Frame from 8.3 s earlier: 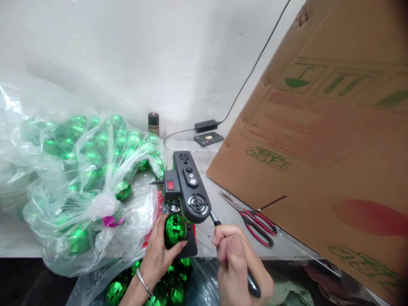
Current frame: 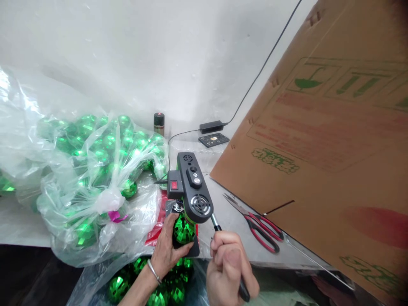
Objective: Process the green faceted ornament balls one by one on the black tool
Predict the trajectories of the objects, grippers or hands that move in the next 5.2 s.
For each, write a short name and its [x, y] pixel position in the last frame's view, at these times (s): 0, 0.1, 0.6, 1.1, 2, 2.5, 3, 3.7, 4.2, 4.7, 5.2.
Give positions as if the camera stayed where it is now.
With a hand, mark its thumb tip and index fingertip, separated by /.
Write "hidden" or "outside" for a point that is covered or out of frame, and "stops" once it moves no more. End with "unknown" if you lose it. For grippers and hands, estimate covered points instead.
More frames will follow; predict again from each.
green faceted ornament ball: hidden hidden hidden hidden hidden hidden [159, 193] [175, 223] [178, 227] [182, 225] [183, 227]
black drill press lever handle: [228, 253] [228, 253] [226, 253] [225, 251] [235, 245] [226, 252] [227, 254] [228, 251] [236, 247] stops
left hand: [186, 240]/[176, 215] [187, 240]/[176, 214] [186, 240]/[176, 215] [186, 238]/[176, 214] [184, 239]/[174, 216] [163, 208]/[162, 196] [162, 187]/[157, 181] [177, 229]/[167, 211] [178, 234]/[170, 217] [186, 232]/[171, 213] [188, 238]/[178, 213]
right hand: [228, 246]/[212, 268] [229, 246]/[212, 269] [230, 247]/[212, 268] [225, 245]/[208, 265] [233, 229]/[223, 262] [226, 240]/[213, 266] [229, 243]/[214, 269] [228, 242]/[214, 267] [234, 231]/[222, 262] [235, 227]/[224, 262] [234, 234]/[221, 263]

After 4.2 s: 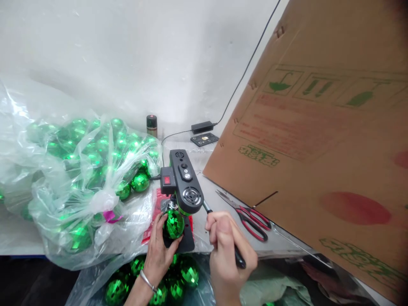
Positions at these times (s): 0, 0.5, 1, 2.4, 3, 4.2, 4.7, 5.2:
green faceted ornament ball: [173, 224] [177, 223] [179, 225] [180, 227] [181, 225] [174, 239] hidden hidden
green faceted ornament ball: hidden hidden hidden hidden hidden hidden [142, 175] [150, 201]
black drill press lever handle: [222, 233] [223, 234] [222, 235] [217, 241] [217, 240] [220, 232] [215, 238] [215, 239]
left hand: [174, 232]/[165, 215] [182, 230]/[167, 212] [184, 236]/[173, 212] [184, 234]/[174, 213] [184, 234]/[173, 212] [179, 248]/[166, 225] [149, 182]/[146, 174] [140, 192]/[148, 192]
right hand: [221, 219]/[212, 248] [221, 215]/[212, 247] [221, 221]/[210, 249] [221, 235]/[204, 256] [218, 234]/[203, 254] [223, 215]/[211, 245] [214, 228]/[204, 252] [214, 231]/[204, 254]

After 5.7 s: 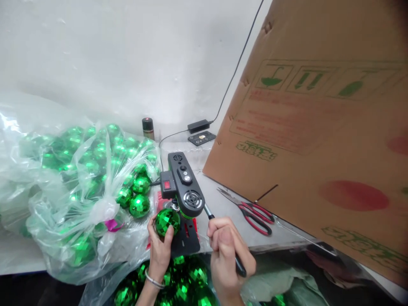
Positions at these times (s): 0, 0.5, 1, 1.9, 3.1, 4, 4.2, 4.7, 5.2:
green faceted ornament ball: [167, 223] [175, 226] [179, 224] [176, 225] [183, 227] stops
black drill press lever handle: [223, 239] [224, 240] [227, 233] [227, 234] [222, 240] [220, 241] [220, 241] [221, 241] [216, 244]
left hand: [167, 222]/[157, 215] [180, 231]/[163, 217] [185, 232]/[167, 216] [179, 229]/[165, 214] [185, 234]/[171, 216] stops
right hand: [221, 228]/[212, 253] [220, 231]/[210, 253] [227, 214]/[214, 248] [225, 219]/[216, 251] [223, 235]/[207, 254] [222, 236]/[207, 255] [222, 236]/[206, 253] [222, 236]/[206, 254] [222, 240]/[205, 262]

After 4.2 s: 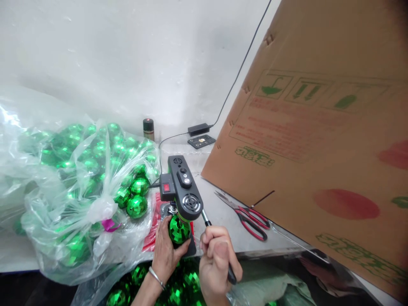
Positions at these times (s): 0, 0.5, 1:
right hand: [219, 239]/[202, 256] [220, 239]/[203, 257] [219, 243]/[201, 264]

